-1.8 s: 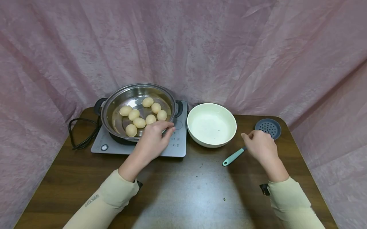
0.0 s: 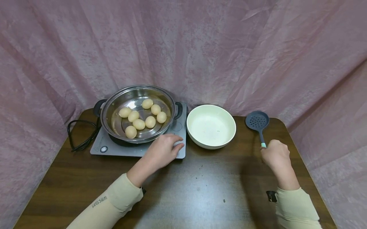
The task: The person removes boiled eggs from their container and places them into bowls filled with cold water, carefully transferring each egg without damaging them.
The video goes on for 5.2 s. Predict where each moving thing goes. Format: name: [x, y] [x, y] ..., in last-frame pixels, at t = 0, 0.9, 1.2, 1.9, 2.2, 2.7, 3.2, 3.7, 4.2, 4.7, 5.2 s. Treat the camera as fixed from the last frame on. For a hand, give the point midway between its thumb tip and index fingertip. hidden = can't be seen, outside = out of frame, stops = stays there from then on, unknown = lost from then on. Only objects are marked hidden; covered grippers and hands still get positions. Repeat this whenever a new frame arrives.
gray slotted spoon with mint handle: [261, 134] [263, 120] [251, 120] [218, 106] [206, 104] [190, 88] [185, 87] [178, 89] [172, 90] [171, 93] [167, 93]
left hand: [182, 142] [176, 130] [163, 121] [127, 104] [117, 103] [98, 97] [89, 100] [96, 105] [95, 108] [95, 109] [95, 112]
right hand: [262, 152] [281, 140] [273, 139] [248, 126] [237, 118] [223, 102] [213, 98] [204, 100] [197, 101] [196, 104] [191, 104]

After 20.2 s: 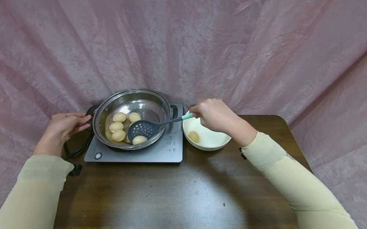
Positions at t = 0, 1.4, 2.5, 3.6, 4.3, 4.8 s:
gray slotted spoon with mint handle: [162, 123] [171, 115] [205, 108] [225, 121] stops
boiled egg: [139, 140] [154, 118] [187, 108] [208, 124] [201, 124] [191, 131]
right hand: [194, 116] [201, 117] [237, 118] [255, 128] stops

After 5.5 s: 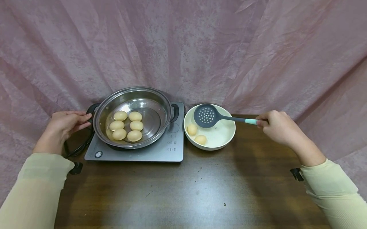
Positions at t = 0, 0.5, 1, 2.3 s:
gray slotted spoon with mint handle: [224, 118] [224, 116] [217, 110] [159, 108]
right hand: [255, 124] [255, 123] [251, 118] [193, 114]

